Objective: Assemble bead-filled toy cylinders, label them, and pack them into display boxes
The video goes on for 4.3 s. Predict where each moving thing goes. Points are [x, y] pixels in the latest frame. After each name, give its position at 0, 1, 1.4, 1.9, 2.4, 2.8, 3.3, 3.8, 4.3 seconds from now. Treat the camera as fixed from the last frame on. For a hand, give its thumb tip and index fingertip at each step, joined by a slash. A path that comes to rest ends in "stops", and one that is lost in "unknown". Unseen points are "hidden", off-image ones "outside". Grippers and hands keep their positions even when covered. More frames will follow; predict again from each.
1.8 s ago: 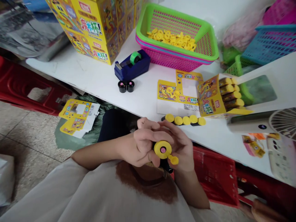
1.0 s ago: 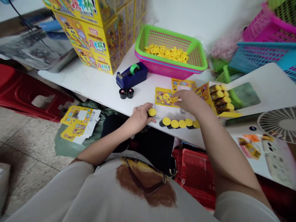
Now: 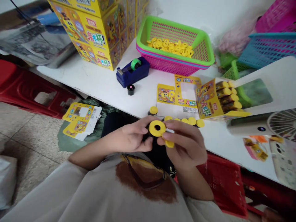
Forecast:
black toy cylinder with yellow cap: [153, 131] [158, 140] [161, 142] [153, 132] [142, 107] stops
black toy cylinder with yellow cap: [131, 89] [131, 89] [131, 89] [131, 89] [131, 89] [131, 90] [145, 137] [147, 145] [155, 148]
yellow flip cap: [157, 128] [158, 132] [161, 139] hidden hidden hidden hidden hidden hidden
yellow flip cap: hidden hidden hidden hidden hidden [177, 90] [157, 132] [154, 132] [152, 137]
left hand: [154, 140]/[156, 126] [157, 125]/[157, 119] [160, 148]/[161, 141] [150, 134]/[152, 131] [141, 104]/[133, 95] [133, 94]/[130, 89] [159, 141]/[152, 126] [155, 129]/[153, 129] [157, 127]/[158, 131]
right hand: [164, 136]/[164, 136] [159, 139]/[159, 128] [165, 149]/[164, 126] [155, 137]/[153, 123] [176, 97]/[169, 98] [173, 91]/[172, 93] [163, 144]/[164, 145] [153, 146]/[151, 139] [160, 143]/[155, 132]

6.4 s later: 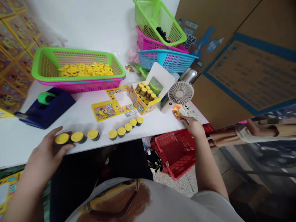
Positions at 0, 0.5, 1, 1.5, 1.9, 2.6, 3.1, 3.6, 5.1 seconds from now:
black toy cylinder with yellow cap: hidden [67, 140] [60, 147] [126, 134] [145, 137] [140, 140] [122, 146] [108, 156] [89, 166]
stack of yellow label sleeves: [178, 115] [173, 119] [119, 121] stops
yellow printed label sleeve: hidden hidden hidden hidden hidden [106, 115] [107, 161] [91, 172] [89, 170]
right hand: [182, 120]/[181, 119] [176, 122]/[179, 116] [116, 121]/[114, 119] [129, 145]/[127, 134] [146, 142]/[147, 130] [142, 144]/[141, 133] [129, 142]/[123, 132] [111, 158]/[104, 146] [93, 177]/[87, 160]

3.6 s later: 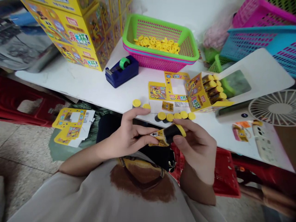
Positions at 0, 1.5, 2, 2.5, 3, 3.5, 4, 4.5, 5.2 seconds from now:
black toy cylinder with yellow cap: [136, 104] [136, 104] [136, 104] [136, 104] [135, 105] [186, 157] [186, 157] [181, 149] [167, 144]
black toy cylinder with yellow cap: [174, 133] [151, 131] [151, 134] [125, 89] [129, 87] [130, 85] stops
yellow printed label sleeve: [159, 138] [149, 134] [148, 137] hidden hidden hidden hidden hidden hidden
yellow printed label sleeve: hidden hidden hidden hidden hidden hidden hidden [166, 95] [152, 95]
left hand: [155, 141]/[152, 116] [163, 143]/[153, 121] [159, 141]/[158, 127] [130, 95]/[129, 94] [131, 89]/[130, 90] [138, 84]/[139, 80] [161, 107]/[164, 102] [164, 93]/[168, 92] [150, 95]/[151, 93]
right hand: [170, 136]/[176, 122] [146, 141]/[156, 125] [148, 140]/[147, 132] [173, 102]/[171, 96] [137, 106]/[132, 102] [181, 160]/[196, 149] [183, 162]/[199, 150] [179, 154]/[191, 141] [167, 149]/[173, 136]

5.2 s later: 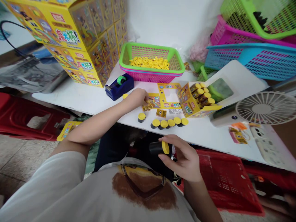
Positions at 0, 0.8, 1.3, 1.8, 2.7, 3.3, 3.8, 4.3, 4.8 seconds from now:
black toy cylinder with yellow cap: [159, 148] [166, 125] [167, 128] [154, 138] [150, 130] [146, 132] [147, 133] [152, 131] [152, 131]
yellow printed label sleeve: [147, 105] [153, 128] [152, 130] [146, 137] [149, 135] [145, 136] stops
left hand: [145, 105]/[146, 103] [144, 129]/[155, 119] [149, 131]/[152, 106] [155, 148]/[142, 120] [153, 129]/[146, 105] [160, 144]/[154, 120] [158, 142]/[154, 120] [152, 132]/[155, 120] [149, 129]/[156, 121]
right hand: [161, 153]/[162, 140] [168, 129]/[177, 112] [167, 134]/[176, 118] [161, 145]/[161, 131] [147, 147]/[155, 126] [146, 146]/[146, 131] [149, 144]/[149, 130] [152, 137]/[150, 127] [150, 135]/[153, 126]

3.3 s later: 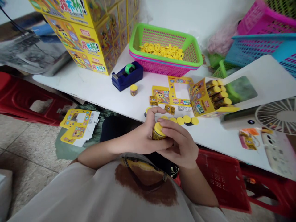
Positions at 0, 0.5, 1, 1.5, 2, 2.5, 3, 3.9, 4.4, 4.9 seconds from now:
black toy cylinder with yellow cap: [148, 112] [148, 112] [148, 112] [148, 112] [148, 112] [148, 112] [148, 112] [202, 133] [201, 138] [191, 133]
black toy cylinder with yellow cap: [159, 131] [161, 132] [162, 129] [162, 128] [158, 130] [159, 139] [131, 102] [128, 92] stops
yellow printed label sleeve: [156, 134] [159, 136] [157, 135] [156, 134] [155, 134] [156, 142] hidden hidden hidden hidden
yellow printed label sleeve: hidden hidden hidden hidden hidden hidden hidden [160, 98] [153, 98] [157, 99]
left hand: [172, 145]/[167, 117] [170, 142]/[168, 117] [161, 130]/[166, 116] [157, 126]/[166, 118] [171, 142]/[167, 115] [172, 157]/[175, 122] [137, 109]/[133, 105] [157, 100]/[159, 100] [152, 101]/[152, 95] [157, 97]/[161, 96]
right hand: [156, 145]/[161, 130] [160, 143]/[165, 130] [160, 135]/[161, 124] [160, 133]/[164, 124] [152, 143]/[159, 129] [161, 155]/[157, 142] [165, 121]/[173, 109] [202, 141]/[210, 131] [199, 143]/[208, 142] [188, 138]/[200, 127]

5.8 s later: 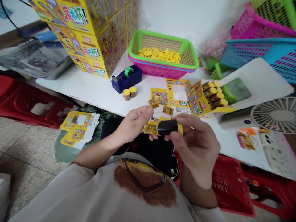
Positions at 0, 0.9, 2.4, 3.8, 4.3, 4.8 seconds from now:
black toy cylinder with yellow cap: [169, 128] [158, 133] [153, 141] [148, 141] [147, 138] [113, 100]
yellow printed label sleeve: [151, 128] [151, 134] [150, 144] [148, 144] [147, 141] hidden
left hand: [158, 109]/[150, 122] [157, 141]/[165, 131] unknown
right hand: [170, 133]/[179, 121] [165, 135]/[161, 127] [152, 155]/[152, 139] [158, 156]/[149, 146] [153, 152]/[149, 139] [161, 124]/[164, 115]

